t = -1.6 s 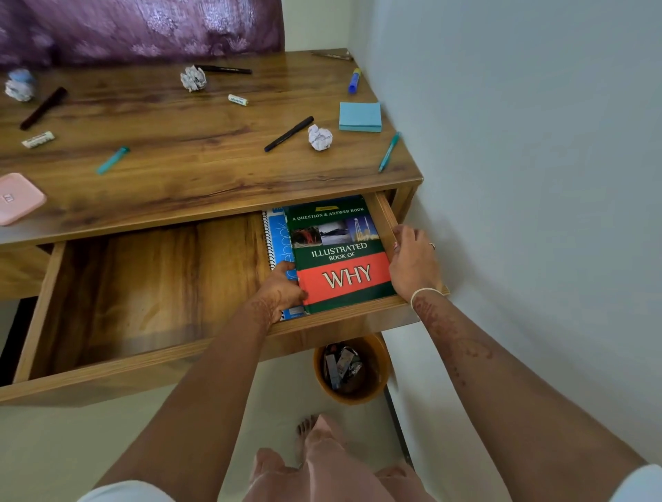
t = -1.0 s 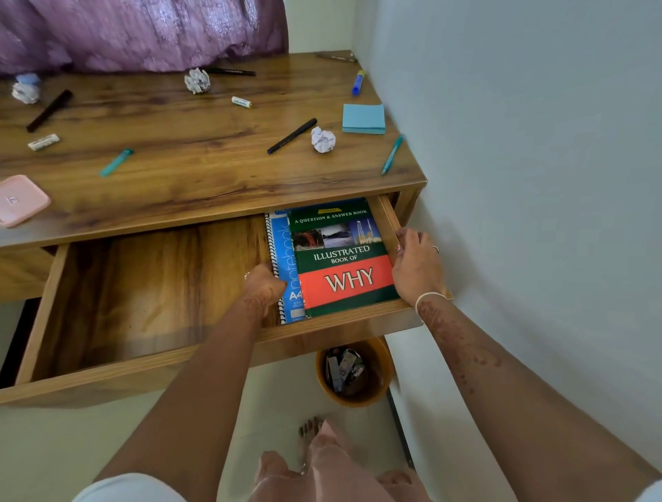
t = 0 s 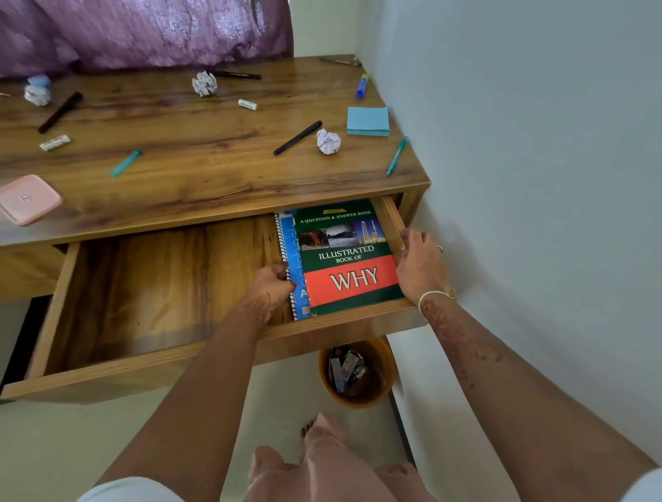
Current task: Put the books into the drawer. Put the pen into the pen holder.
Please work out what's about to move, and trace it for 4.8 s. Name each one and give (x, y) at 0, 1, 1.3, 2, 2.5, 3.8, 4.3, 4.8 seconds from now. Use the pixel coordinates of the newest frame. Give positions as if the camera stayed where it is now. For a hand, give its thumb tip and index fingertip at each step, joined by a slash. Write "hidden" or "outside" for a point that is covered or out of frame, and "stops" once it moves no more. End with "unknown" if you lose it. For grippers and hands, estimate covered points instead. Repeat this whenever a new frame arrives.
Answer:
green and red WHY book: (346, 256) (355, 231) (355, 231) hidden hidden hidden hidden hidden
blue spiral notebook: (292, 265) (285, 253) (285, 253) hidden hidden hidden hidden hidden
left hand: (295, 288)/(287, 265) outside outside outside outside outside outside outside
right hand: (394, 249)/(403, 231) (112, 285)/(111, 257) outside outside outside outside outside outside

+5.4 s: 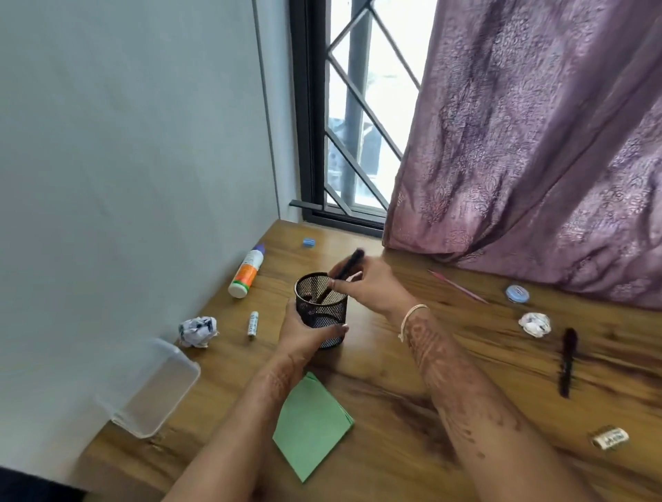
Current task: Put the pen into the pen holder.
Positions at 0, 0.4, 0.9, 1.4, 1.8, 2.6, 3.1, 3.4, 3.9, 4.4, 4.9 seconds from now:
black mesh pen holder: (322, 308) (300, 280) (287, 265) (318, 272) (375, 286) (408, 302) (452, 336) (501, 366) (508, 433) (517, 413) (529, 387)
black pen with blue cap: (341, 275) (315, 271) (306, 254) (330, 252) (388, 275) (404, 276) (448, 299) (504, 325) (523, 383) (519, 370) (524, 355)
small blue sharpener: (308, 242) (308, 242) (317, 235) (328, 225) hidden hidden hidden hidden hidden hidden hidden
pink pen: (458, 287) (458, 287) (458, 287) (458, 287) (456, 285) (453, 282) (532, 286) (562, 319) (558, 409) (544, 389) (550, 372)
left hand: (351, 333)/(318, 301) (327, 299)/(303, 277) (310, 282)/(293, 260) (339, 292)/(317, 272) (402, 310)/(376, 286) (434, 332)/(403, 297) (478, 372)/(443, 320) (525, 403)/(492, 344) (542, 489)/(506, 403) (550, 464)/(507, 390) (549, 439)/(518, 378)
right hand: (326, 283)/(331, 277) (334, 215)/(326, 230) (304, 255)/(297, 245) (323, 218)/(331, 215) (392, 252)/(398, 248) (482, 298)/(466, 287) (517, 291)/(525, 292) (548, 302)/(545, 320) (568, 402)/(557, 398) (608, 403)/(595, 394) (567, 369)/(576, 352)

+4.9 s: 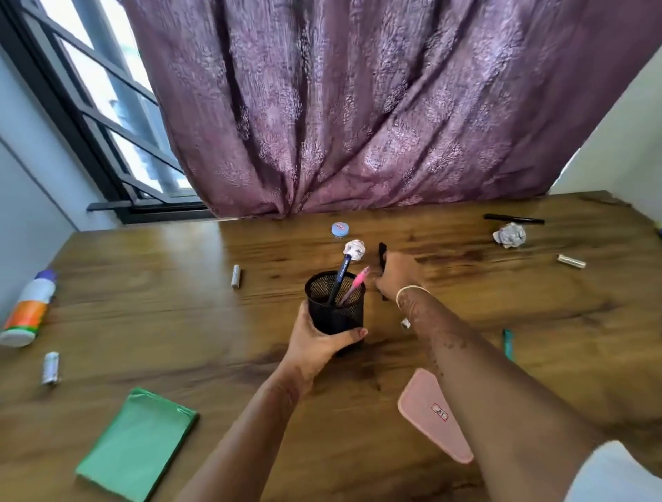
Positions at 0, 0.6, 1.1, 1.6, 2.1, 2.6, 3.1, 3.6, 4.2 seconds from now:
black mesh pen holder: (335, 305) (346, 315) (362, 348) (400, 365) (454, 368) (509, 416) outside outside outside
black pen with blue cap: (339, 279) (352, 287) (372, 321) (407, 323) (457, 325) (506, 367) (628, 465) outside outside
pink pen: (354, 286) (368, 291) (399, 323) (435, 332) (468, 332) (504, 358) (600, 424) outside (650, 347)
black pen with blue cap: (383, 264) (399, 237) (396, 306) (418, 329) (467, 331) (521, 372) (647, 476) outside outside
flat teal paper cutter: (508, 344) (508, 344) (508, 344) (508, 344) (508, 344) (525, 357) outside outside outside
left hand: (361, 340)/(335, 301) (374, 348)/(342, 303) (388, 390)/(361, 329) (432, 420)/(397, 345) (495, 417)/(444, 350) (582, 476)/(494, 389) outside/(599, 489) outside outside
right hand: (380, 276)/(385, 261) (374, 257)/(422, 198) (388, 301)/(407, 272) (527, 314)/(501, 318) (507, 357)/(505, 328) (525, 369)/(528, 338) outside outside outside

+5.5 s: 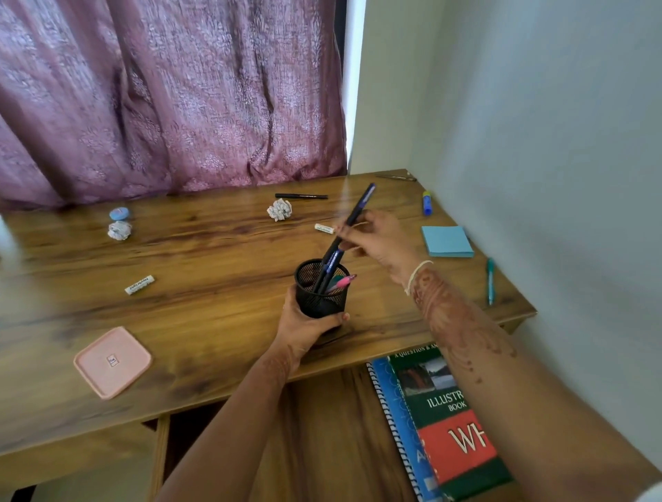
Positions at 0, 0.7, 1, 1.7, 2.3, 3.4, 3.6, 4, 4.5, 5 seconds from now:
black mesh pen holder: (322, 294) (324, 291) (359, 289) (373, 282) (375, 283) (274, 270) (271, 254) (278, 233) stops
black pen with blue cap: (325, 273) (320, 263) (339, 262) (356, 254) (361, 255) (254, 244) (252, 231) (259, 215) stops
pink pen: (342, 284) (344, 273) (379, 272) (390, 270) (394, 273) (290, 253) (287, 238) (293, 223) stops
black pen with blue cap: (332, 269) (328, 262) (350, 256) (370, 250) (374, 252) (268, 238) (263, 224) (270, 208) stops
flat teal paper cutter: (335, 283) (335, 277) (348, 275) (382, 272) (385, 274) hidden hidden (286, 222) (285, 221) hidden
black pen with blue cap: (350, 220) (333, 261) (357, 258) (377, 253) (380, 255) (274, 240) (271, 225) (277, 210) stops
teal pen: (490, 282) (490, 282) (490, 282) (491, 267) (470, 253) (278, 244) (274, 228) (279, 215) stops
black pen with blue cap: (301, 196) (301, 196) (301, 196) (301, 196) (301, 196) (301, 196) (301, 196) (294, 195) (296, 194) (291, 177)
left hand: (349, 321)/(314, 283) (353, 314)/(317, 277) (389, 316)/(354, 274) (400, 307)/(368, 268) (403, 312)/(371, 272) (301, 287)/(267, 258) (299, 268)/(264, 243) (302, 250)/(270, 227) stops
right hand: (337, 228)/(344, 226) (356, 240)/(352, 241) (384, 254)/(378, 254) (481, 280)/(482, 278) (461, 258)/(469, 244) (317, 226)/(311, 230) (320, 210)/(316, 208) (312, 201)/(305, 184) (310, 203)/(306, 192) (278, 194)/(282, 186)

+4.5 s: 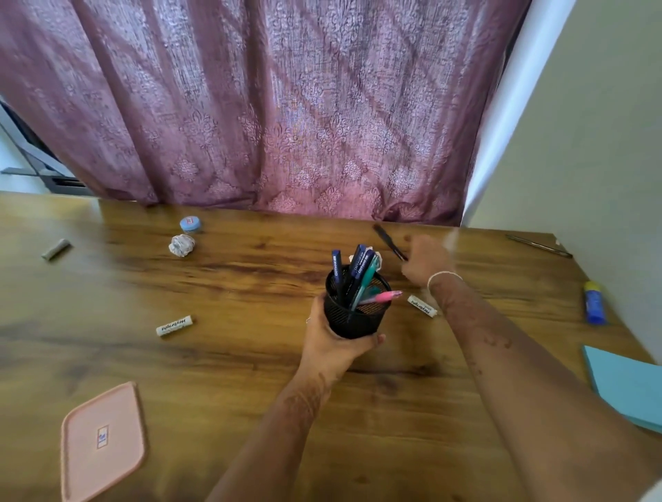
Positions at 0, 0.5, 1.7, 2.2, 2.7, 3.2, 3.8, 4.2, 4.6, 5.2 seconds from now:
black mesh pen holder: (357, 305) (356, 304) (515, 303) (513, 302) (516, 307) (519, 342) outside outside outside outside
black pen with blue cap: (337, 271) (336, 272) (501, 267) (501, 263) (505, 270) (512, 291) (514, 460) outside outside outside
pink pen: (382, 297) (381, 295) (560, 286) (550, 285) (555, 290) (571, 321) outside outside outside outside
black pen with blue cap: (355, 267) (352, 268) (521, 262) (518, 259) (523, 265) (535, 292) (553, 469) outside outside outside
black pen with blue cap: (363, 270) (360, 272) (531, 266) (527, 261) (532, 269) (548, 297) (579, 491) outside outside outside
teal pen: (365, 281) (365, 285) (540, 272) (534, 270) (540, 276) (562, 305) outside outside outside outside
black pen with blue cap: (391, 243) (396, 236) (546, 281) (508, 265) (510, 270) (519, 290) (529, 456) outside outside outside
metal drawing compass: (540, 245) (540, 245) (540, 245) (520, 244) (563, 229) (575, 288) (586, 478) hidden hidden hidden
left hand: (389, 341)/(346, 290) (386, 338)/(347, 294) (564, 339)/(509, 286) (557, 341)/(508, 289) (566, 348)/(508, 297) (594, 404)/(508, 321) outside/(504, 455) outside outside outside
right hand: (409, 263)/(405, 245) (372, 263)/(381, 250) (556, 265)/(555, 255) (544, 250)/(537, 243) (565, 229)/(574, 217) (578, 271)/(588, 253) outside outside outside outside

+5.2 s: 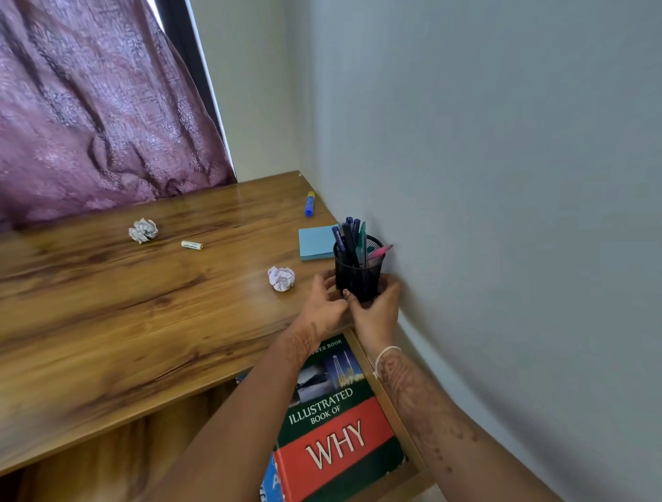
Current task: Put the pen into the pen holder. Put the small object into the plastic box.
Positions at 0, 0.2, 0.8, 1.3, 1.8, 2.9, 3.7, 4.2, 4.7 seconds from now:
left hand: (353, 303)/(338, 273) (351, 309)/(344, 271) (295, 320)/(303, 291) outside/(10, 401) outside outside outside outside outside
right hand: (343, 294)/(373, 280) (345, 296)/(373, 277) (323, 314)/(348, 289) (75, 407)/(103, 366) outside outside outside outside outside

